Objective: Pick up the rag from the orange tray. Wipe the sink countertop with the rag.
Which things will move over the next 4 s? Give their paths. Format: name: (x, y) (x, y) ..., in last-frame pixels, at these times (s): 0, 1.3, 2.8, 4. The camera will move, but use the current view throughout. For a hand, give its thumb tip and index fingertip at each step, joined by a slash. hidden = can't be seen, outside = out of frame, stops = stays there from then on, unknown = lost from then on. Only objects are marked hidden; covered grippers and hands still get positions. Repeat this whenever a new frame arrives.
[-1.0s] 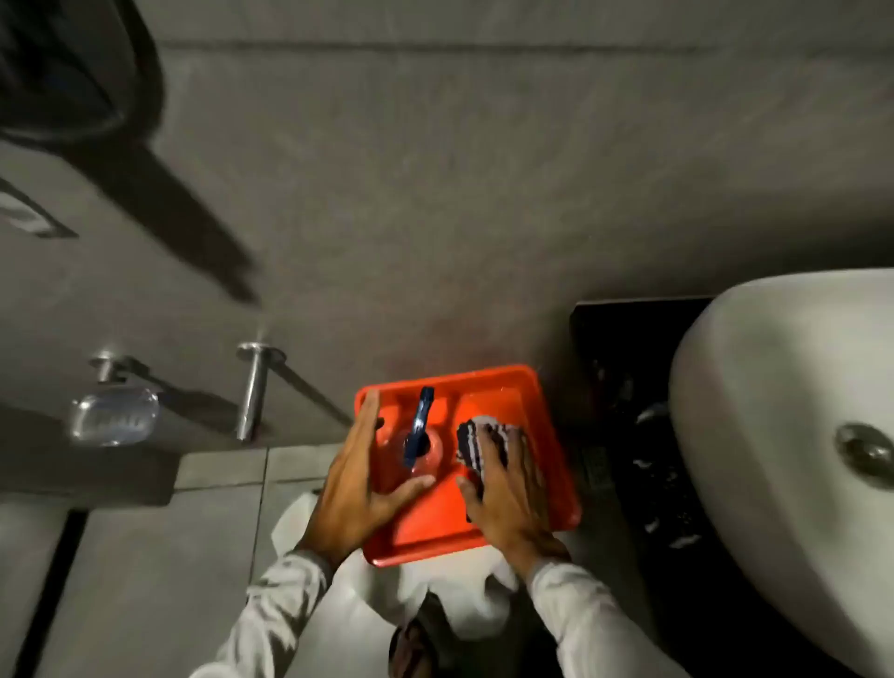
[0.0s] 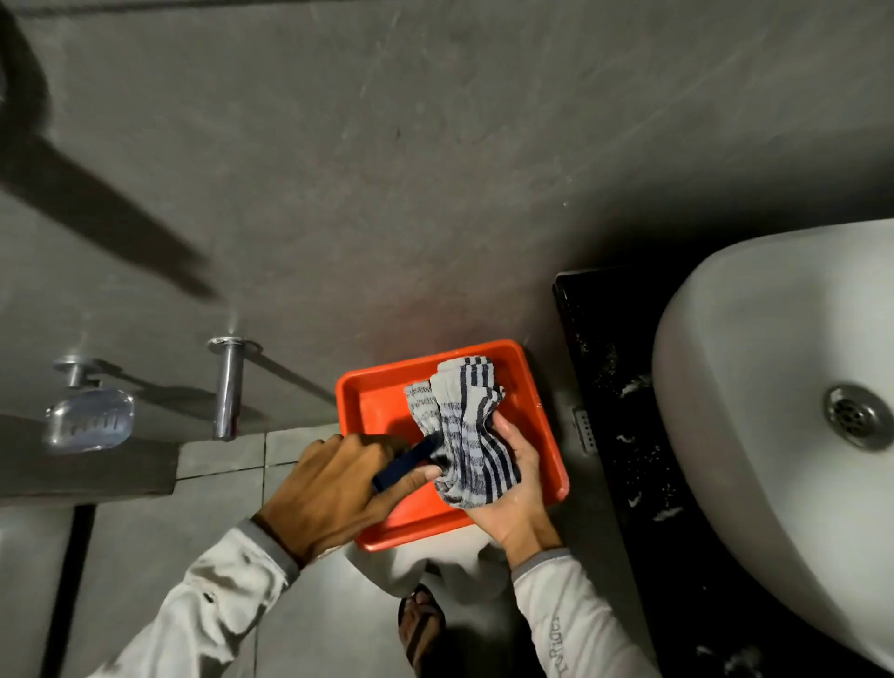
striped rag: (465, 429) (488, 463) (667, 526) (663, 532)
clear spray bottle with blue trigger: (395, 472) hidden (422, 435) (422, 435)
left hand: (433, 474)/(399, 465) (420, 409)/(474, 359) (692, 566)/(685, 490) (702, 592)/(686, 514)
right hand: (486, 415)/(446, 413) (821, 499)/(824, 440) outside outside

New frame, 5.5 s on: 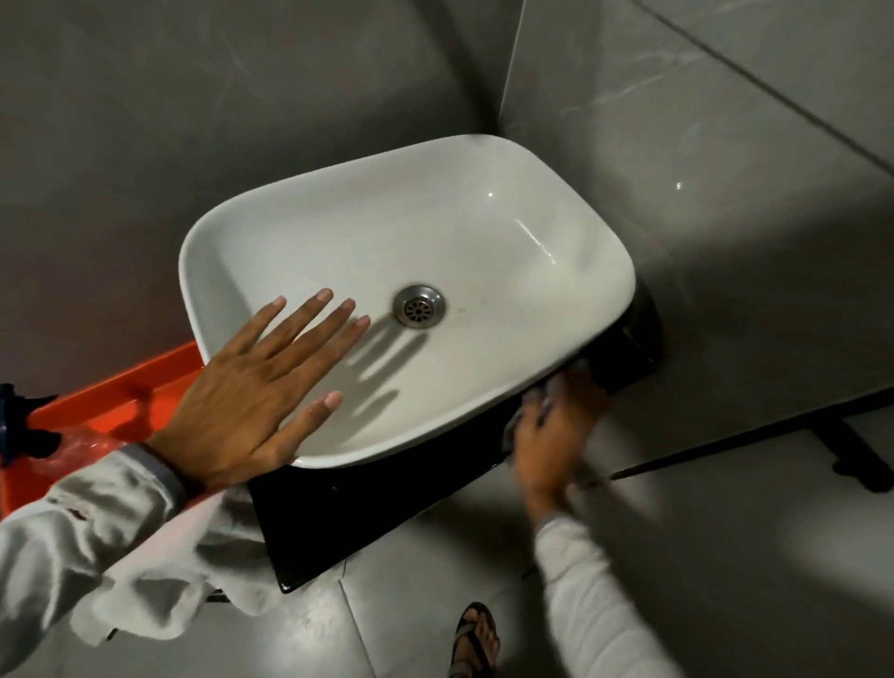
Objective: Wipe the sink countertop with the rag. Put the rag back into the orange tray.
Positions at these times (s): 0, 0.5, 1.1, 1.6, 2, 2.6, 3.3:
striped rag: (535, 417) (554, 396) (352, 509) (594, 395) (396, 503) (211, 401) (138, 428)
left hand: (335, 391)/(354, 317) (325, 391)/(349, 326) (331, 393)/(352, 319) (332, 385)/(348, 311) (343, 395)/(360, 321) outside outside
right hand: (539, 400)/(561, 380) (564, 391)/(573, 365) (326, 524)/(329, 471) (614, 356)/(621, 350) (387, 492)/(439, 474) (214, 435)/(208, 383) (150, 442)/(129, 406)

